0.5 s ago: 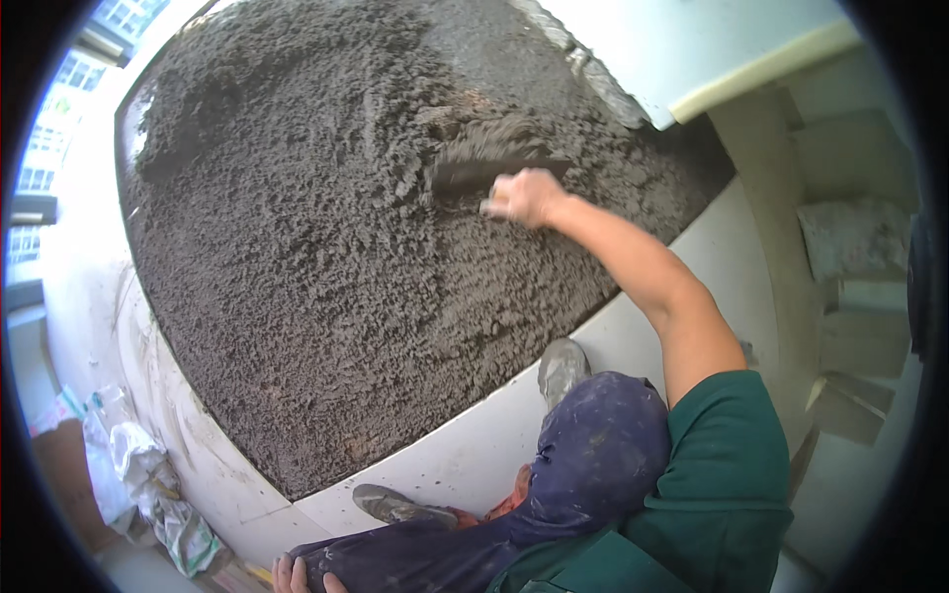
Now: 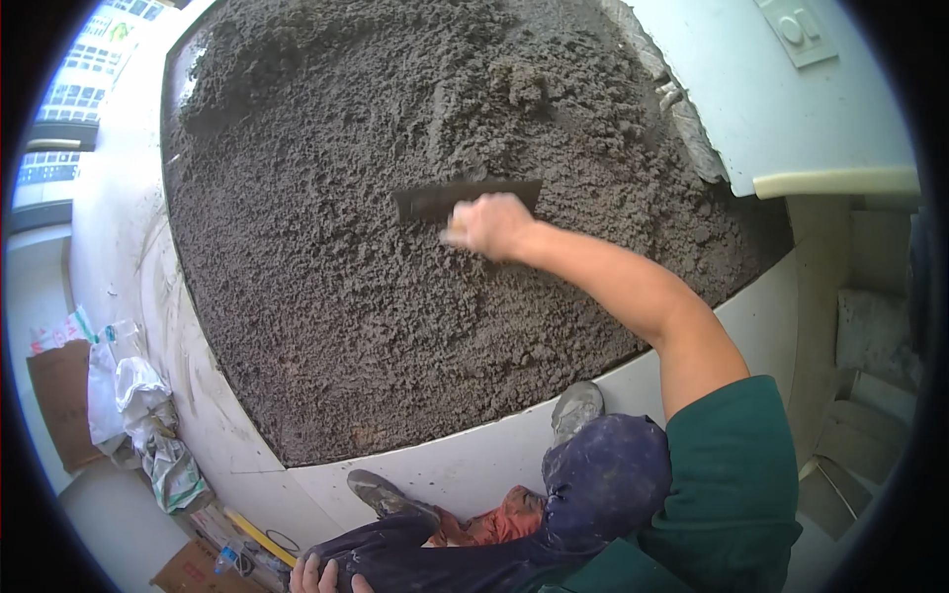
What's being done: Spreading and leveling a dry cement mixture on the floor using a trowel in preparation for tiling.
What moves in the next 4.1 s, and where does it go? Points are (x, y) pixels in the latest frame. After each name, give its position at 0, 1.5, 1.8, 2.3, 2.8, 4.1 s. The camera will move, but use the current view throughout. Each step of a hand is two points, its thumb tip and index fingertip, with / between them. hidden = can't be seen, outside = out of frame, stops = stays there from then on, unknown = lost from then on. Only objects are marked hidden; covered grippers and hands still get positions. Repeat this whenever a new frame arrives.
flat steel trowel with wooden handle: (467, 203) (480, 263) (432, 42) (438, 113) (507, 161) (491, 305)
left hand: (352, 577)/(333, 564) outside outside outside outside outside
right hand: (448, 236)/(467, 228) (490, 301)/(505, 274) (449, 59)/(454, 67) (416, 146)/(437, 137) (481, 187)/(505, 187) (504, 339)/(518, 312)

